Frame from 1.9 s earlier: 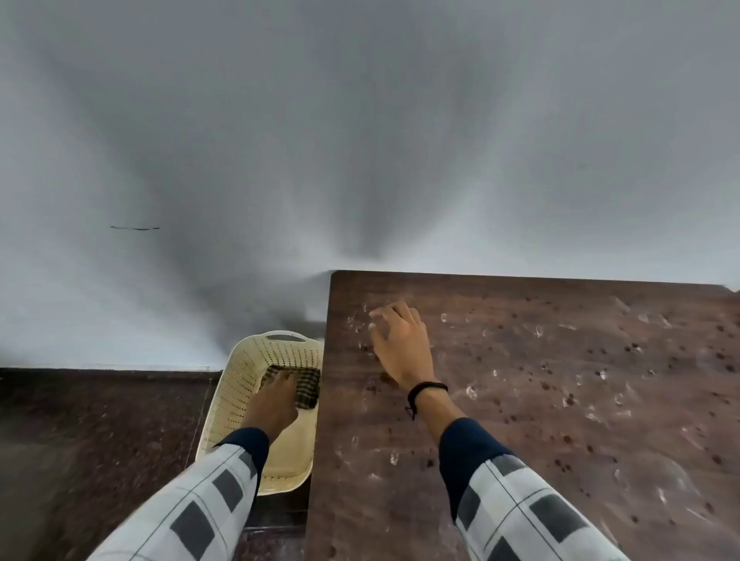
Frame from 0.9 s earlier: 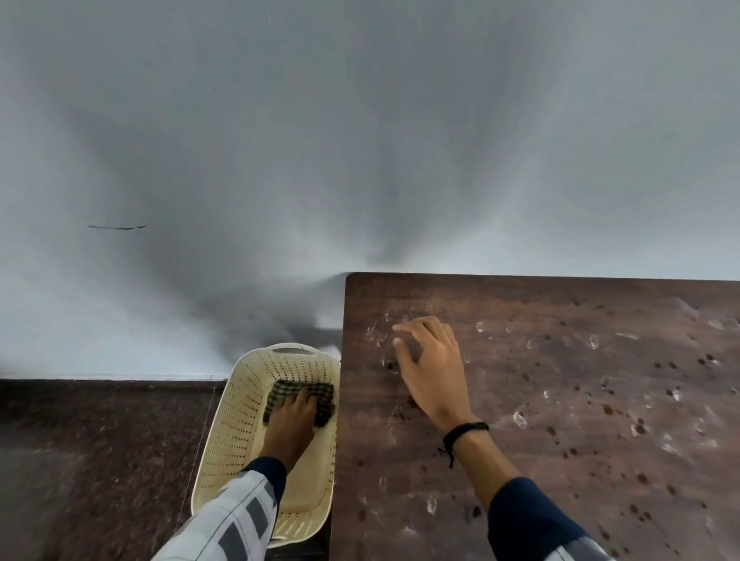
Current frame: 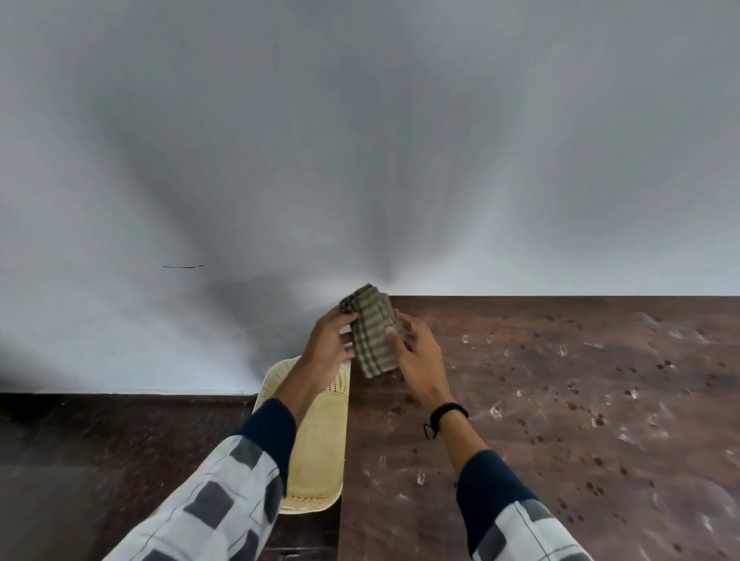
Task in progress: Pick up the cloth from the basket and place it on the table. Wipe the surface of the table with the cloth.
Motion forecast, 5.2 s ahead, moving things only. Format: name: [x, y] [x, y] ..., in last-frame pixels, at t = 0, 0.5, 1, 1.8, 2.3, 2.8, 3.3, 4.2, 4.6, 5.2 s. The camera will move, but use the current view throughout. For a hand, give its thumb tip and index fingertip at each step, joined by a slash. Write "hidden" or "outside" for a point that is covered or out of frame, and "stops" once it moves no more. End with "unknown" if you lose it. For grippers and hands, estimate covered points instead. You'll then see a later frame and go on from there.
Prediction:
checkered cloth: [371, 330] [397, 363] [396, 341] [381, 327] [375, 321] [374, 322] [375, 323] [375, 329] [377, 334] [373, 365]
left hand: [354, 316]/[364, 308] [385, 353]/[370, 314] [412, 357]/[399, 325] [399, 334]/[369, 310] [391, 331]/[369, 303] [391, 331]/[369, 304] [389, 338]/[370, 307] [389, 340]/[369, 311] [389, 348]/[372, 318] [383, 383]/[370, 349]
right hand: [388, 327]/[395, 316] [415, 363]/[413, 347] [433, 355]/[442, 327] [432, 372]/[437, 329] stops

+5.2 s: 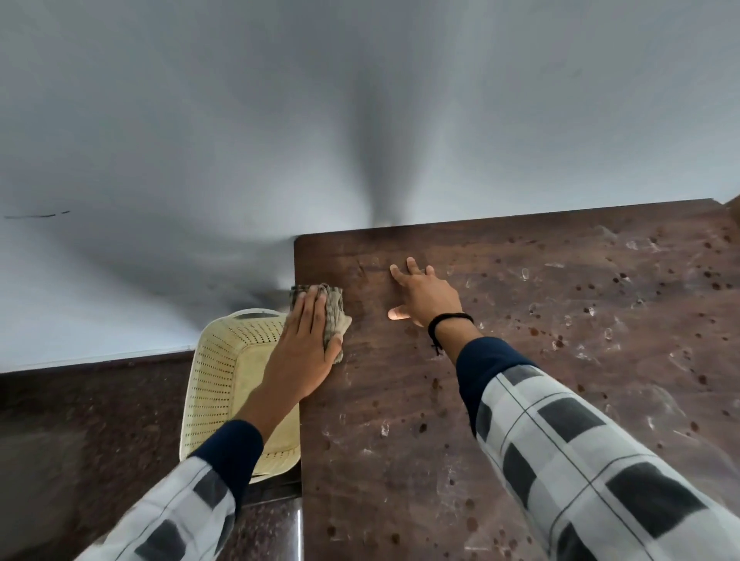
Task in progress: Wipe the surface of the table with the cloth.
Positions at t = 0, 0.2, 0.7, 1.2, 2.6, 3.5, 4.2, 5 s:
checkered cloth: [321, 318] [324, 298] [332, 325] [325, 296] [322, 383] [332, 407] [330, 433] [324, 441]
left hand: [335, 334]/[317, 297] [339, 310]/[320, 272] [344, 340]/[333, 298] [341, 308]/[328, 269] [331, 406]/[332, 356] [339, 437]/[344, 384] [331, 464]/[345, 410] [335, 389]/[343, 337]
right hand: [392, 314]/[394, 264] [391, 314]/[394, 264] [392, 315]/[394, 265] [392, 349]/[408, 303] [393, 359]/[408, 306] [393, 359]/[408, 307] [392, 358]/[408, 307] [409, 415]/[414, 393]

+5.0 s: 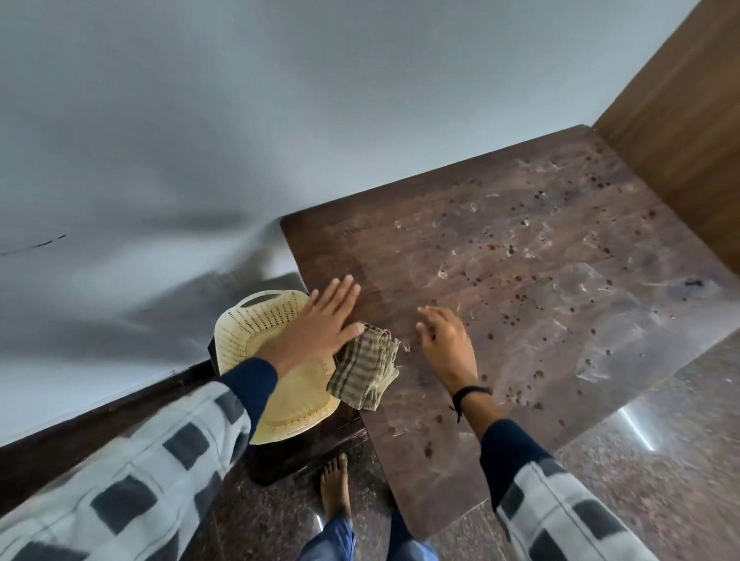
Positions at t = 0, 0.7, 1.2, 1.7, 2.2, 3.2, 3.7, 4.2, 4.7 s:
checkered cloth: [364, 367] [369, 367] [391, 368] [400, 378] [392, 380] [431, 435] [421, 440] [431, 449] [467, 446]
left hand: [362, 324]/[354, 284] [343, 321]/[339, 268] stops
right hand: [423, 327]/[421, 312] [367, 391]/[368, 356] [377, 390]/[383, 354] [379, 393]/[396, 359] [367, 395]/[386, 362] [409, 453]/[427, 417] [396, 460]/[415, 424] [419, 481]/[423, 437] [448, 464]/[465, 427]

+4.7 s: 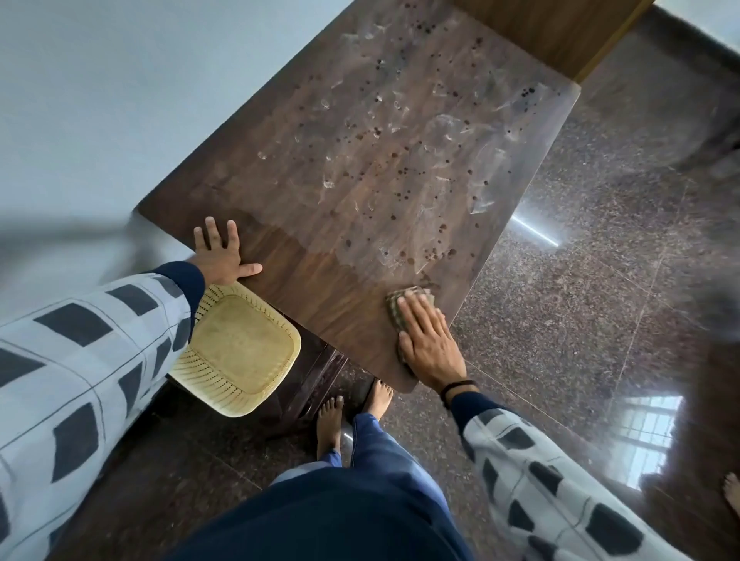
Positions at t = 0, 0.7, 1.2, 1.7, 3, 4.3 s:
checkered cloth: [412, 311] [363, 298] [367, 278] [326, 282] [309, 260] [277, 222]
left hand: [262, 271]/[228, 227] [260, 268]/[223, 227] [261, 268]/[226, 226] [259, 267]/[226, 226] [260, 268]/[225, 226] [285, 302]/[221, 242]
right hand: [404, 332]/[404, 299] [356, 320]/[352, 287] [358, 299]/[358, 266] [320, 306]/[311, 277] [308, 283]/[292, 254] [289, 239]/[264, 220]

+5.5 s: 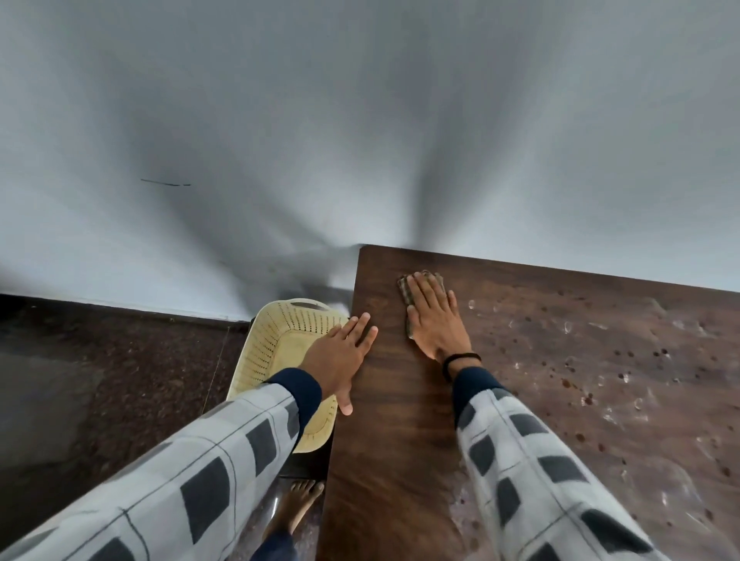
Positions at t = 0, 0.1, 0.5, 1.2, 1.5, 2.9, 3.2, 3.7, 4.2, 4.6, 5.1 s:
checkered cloth: [422, 291] [414, 307] [415, 300] [439, 268] [432, 284] [475, 278] [450, 286] [444, 315] [471, 314] [473, 332] [435, 361]
right hand: [413, 305]/[413, 276] [403, 325]/[402, 294] [408, 320]/[404, 288] [429, 277]/[433, 251] [424, 298]/[426, 269] [456, 278]/[478, 264] [431, 293]/[448, 270] [420, 319]/[443, 298] [456, 323]/[473, 298] [452, 338]/[475, 317] [423, 385]/[428, 348]

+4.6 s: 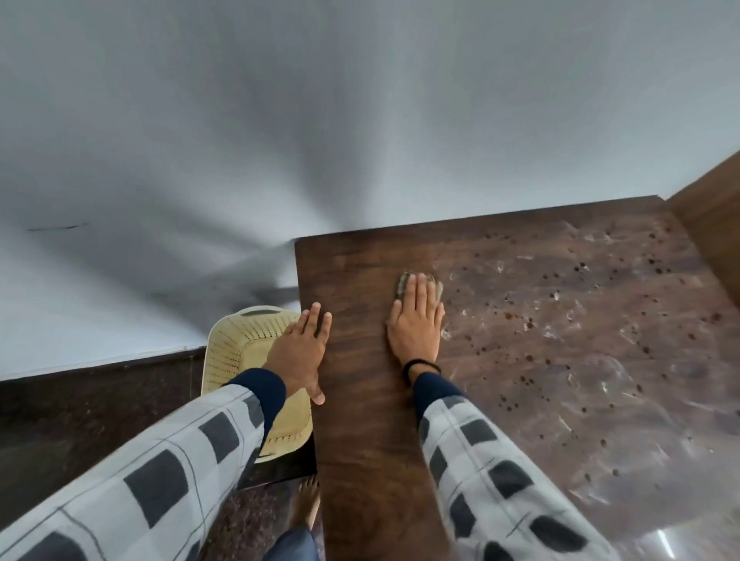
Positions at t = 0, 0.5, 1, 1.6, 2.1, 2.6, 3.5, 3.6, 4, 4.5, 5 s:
checkered cloth: [419, 293] [390, 328] [391, 364] [427, 326] [425, 338] [416, 389] [432, 404] [451, 378] [445, 411] [437, 464] [425, 465]
left hand: [323, 400]/[326, 308] [323, 399]/[326, 306] [324, 400]/[325, 306] [326, 401]/[326, 307] [324, 403]/[325, 307] [323, 403]/[326, 309] [369, 482]/[373, 376] stops
right hand: [401, 303]/[417, 278] [385, 353]/[381, 319] [398, 398]/[382, 362] [421, 345]/[419, 312] [412, 362]/[413, 329] [410, 418]/[407, 381] [438, 429]/[419, 395] [448, 407]/[442, 366] [441, 447]/[437, 400] [434, 510]/[426, 454] [418, 498]/[416, 455]

